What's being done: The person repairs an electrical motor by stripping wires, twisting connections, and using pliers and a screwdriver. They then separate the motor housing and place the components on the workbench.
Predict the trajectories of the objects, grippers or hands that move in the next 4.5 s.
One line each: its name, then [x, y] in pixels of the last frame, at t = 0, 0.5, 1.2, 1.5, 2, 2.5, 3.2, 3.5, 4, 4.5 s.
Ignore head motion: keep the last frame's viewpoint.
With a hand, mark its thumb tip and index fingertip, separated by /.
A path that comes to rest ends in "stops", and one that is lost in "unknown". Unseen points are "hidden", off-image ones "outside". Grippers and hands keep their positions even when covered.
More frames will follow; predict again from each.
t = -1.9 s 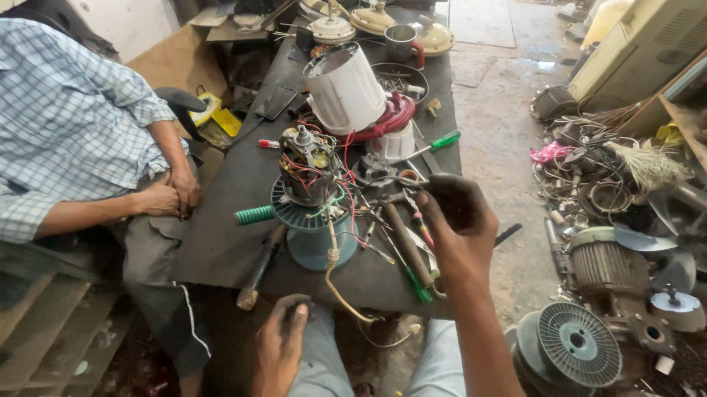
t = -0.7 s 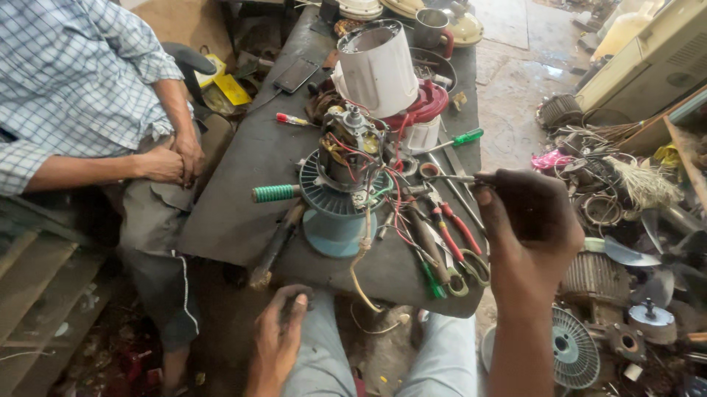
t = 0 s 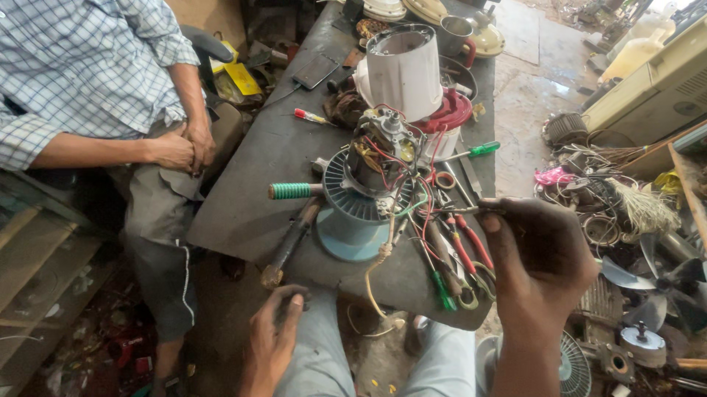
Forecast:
red, black and white motor lead wires: [447, 211] [456, 225] [459, 239] [454, 248] [450, 257] [466, 249] [468, 249] [476, 257] [538, 269] [583, 262]
green motor wire: [418, 205] [418, 205] [418, 205] [418, 205] [418, 205] [452, 225] [423, 212] [433, 225] [487, 270] [487, 270]
left hand: [300, 297]/[303, 293] [318, 300]/[319, 297] [331, 302]/[330, 298] [334, 300]/[334, 297] [398, 273]/[391, 254] [432, 241]/[425, 232] [393, 221]/[397, 232] [409, 233]/[411, 244] [499, 320]/[480, 304] [460, 358]/[446, 339]
right hand: [492, 219]/[511, 208] [499, 234]/[519, 222] [501, 256]/[526, 231] [485, 280]/[496, 269] [468, 304]/[478, 294] [483, 298]/[496, 290] [499, 290]/[517, 280] [500, 302]/[517, 294] [605, 294]/[619, 288] [653, 289]/[661, 286]

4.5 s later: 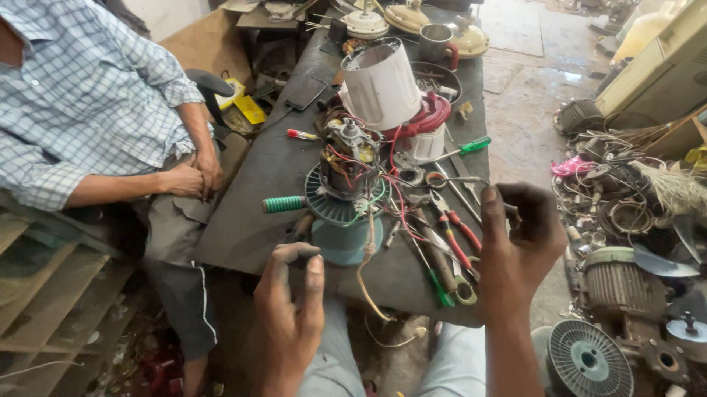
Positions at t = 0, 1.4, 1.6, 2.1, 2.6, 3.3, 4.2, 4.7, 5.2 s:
red, black and white motor lead wires: [433, 184] [382, 211] [381, 213] [368, 203] [360, 188] [376, 193] [402, 199] [408, 199] [388, 219]
left hand: [314, 260]/[313, 252] [343, 223]/[339, 216] [347, 224]/[343, 216] [349, 216]/[345, 210] [351, 211]/[343, 195] [354, 205]/[353, 203] [360, 210]/[357, 200] [332, 206]/[338, 203] [379, 232]/[386, 235]
right hand: [485, 197]/[497, 195] [426, 218]/[457, 211] [414, 207]/[427, 184] [386, 215]/[379, 199] [375, 194]/[370, 182] [403, 199]/[399, 187] [455, 227]/[458, 206] [448, 245]/[456, 216] [400, 280]/[394, 265]

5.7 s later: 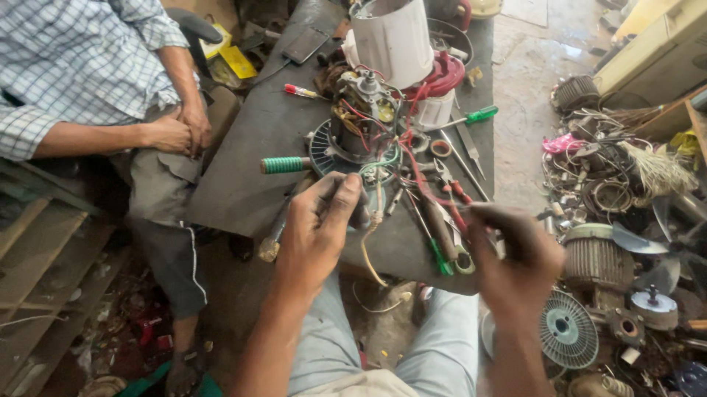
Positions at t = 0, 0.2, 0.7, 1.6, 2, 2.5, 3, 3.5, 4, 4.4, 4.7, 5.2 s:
red, black and white motor lead wires: [425, 187] [441, 169] [410, 190] [402, 200] [425, 214] [451, 210] [453, 211] [447, 209] [446, 204] [445, 202] [442, 201] [460, 201]
green motor wire: [381, 164] [373, 159] [394, 173] stops
left hand: [354, 179]/[364, 203] [338, 176]/[352, 204] [391, 219]/[396, 221] [400, 230]/[410, 235] [417, 227]/[439, 232] [434, 226]/[460, 232] [447, 240]/[468, 247] [442, 243]/[463, 251] [432, 232]/[449, 240] [438, 237]/[457, 239] [438, 239]/[445, 233] [424, 233]/[433, 232]
right hand: [470, 214]/[481, 206] [502, 200]/[515, 193] [445, 242]/[450, 224] [401, 279]/[399, 256] [446, 292]/[449, 274] [458, 316]/[459, 302] [463, 322]/[462, 307] [464, 314]/[465, 299] [465, 309]/[465, 295] [459, 312]/[460, 297] [463, 299]/[461, 285] [503, 225]/[507, 206]

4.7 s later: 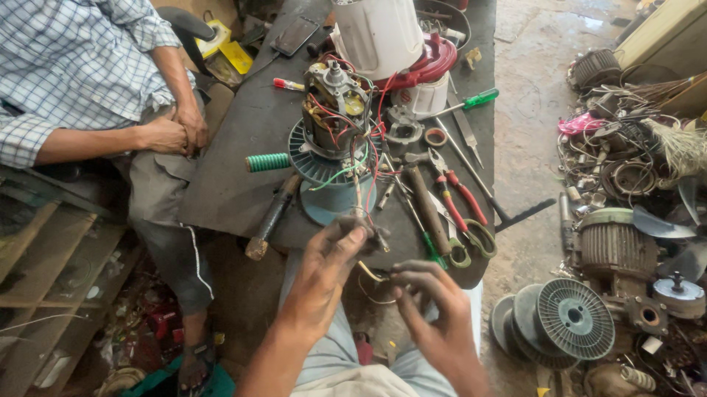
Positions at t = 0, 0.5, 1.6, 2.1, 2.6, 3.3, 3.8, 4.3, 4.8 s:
red, black and white motor lead wires: [368, 196] [385, 196] [401, 159] [383, 132] [370, 137] [377, 173] [366, 181] [377, 185] [419, 154]
left hand: [359, 234]/[370, 228] [348, 229]/[362, 227] [360, 193]/[365, 195] [309, 197]/[317, 199] [277, 257]/[287, 258] [285, 283]/[298, 282] [367, 223]/[367, 211] [302, 205]/[320, 207] [297, 210]/[310, 199]
right hand: [398, 290]/[396, 277] [428, 218]/[432, 200] [419, 158]/[438, 127] [398, 126]/[404, 111] [374, 126]/[388, 90] [431, 150]/[436, 128] [398, 247]/[400, 228] [418, 231]/[424, 216] [492, 179]/[508, 169]

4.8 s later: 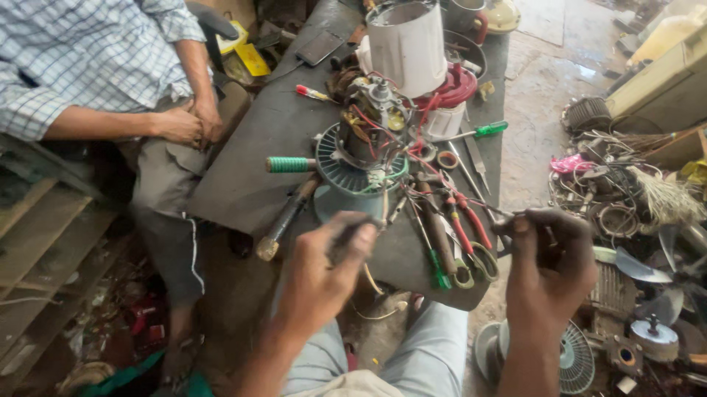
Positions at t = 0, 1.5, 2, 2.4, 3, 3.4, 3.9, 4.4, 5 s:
red, black and white motor lead wires: [458, 193] [448, 196] [438, 203] [439, 204] [429, 197] [435, 204] [443, 213] [430, 202] [433, 206]
left hand: [370, 230]/[372, 221] [382, 263]/[389, 257] [399, 248]/[397, 234] [404, 195]/[404, 186] [406, 206]/[405, 185] [399, 183]/[381, 162] [421, 205]/[410, 193] [399, 202]/[394, 192] [371, 149]/[370, 141]
right hand: [521, 221]/[534, 215] [490, 237]/[498, 225] [464, 244]/[472, 230] [472, 250]/[479, 231] [469, 248]/[478, 230] [474, 263]/[481, 246] [503, 286]/[509, 265] [481, 236]/[487, 224] [453, 122]/[456, 84]

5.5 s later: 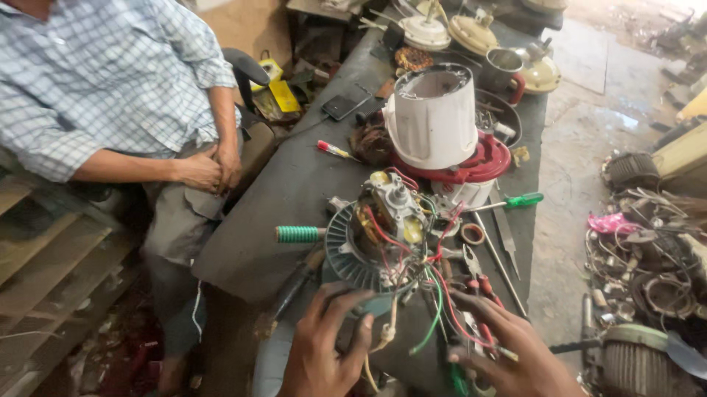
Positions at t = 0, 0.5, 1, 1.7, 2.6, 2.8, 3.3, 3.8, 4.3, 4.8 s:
red-handled pliers: [481, 285] [481, 285] [481, 285] [481, 285] [489, 297] [488, 294] [520, 272] [488, 216] [478, 217] [480, 216]
left hand: [368, 321]/[366, 294] outside/[369, 385] outside [503, 290]/[500, 256] [505, 259]/[480, 203] [494, 254]/[477, 203] [481, 282]/[486, 257] [467, 280]/[474, 258] [453, 299]/[438, 258] [453, 324]/[437, 260]
right hand: [462, 362]/[459, 300] outside/[549, 366] outside outside [527, 375]/[542, 336] [518, 366]/[536, 343] [553, 361]/[548, 322] [543, 319]/[522, 268] [539, 326]/[521, 280] [540, 328]/[517, 285]

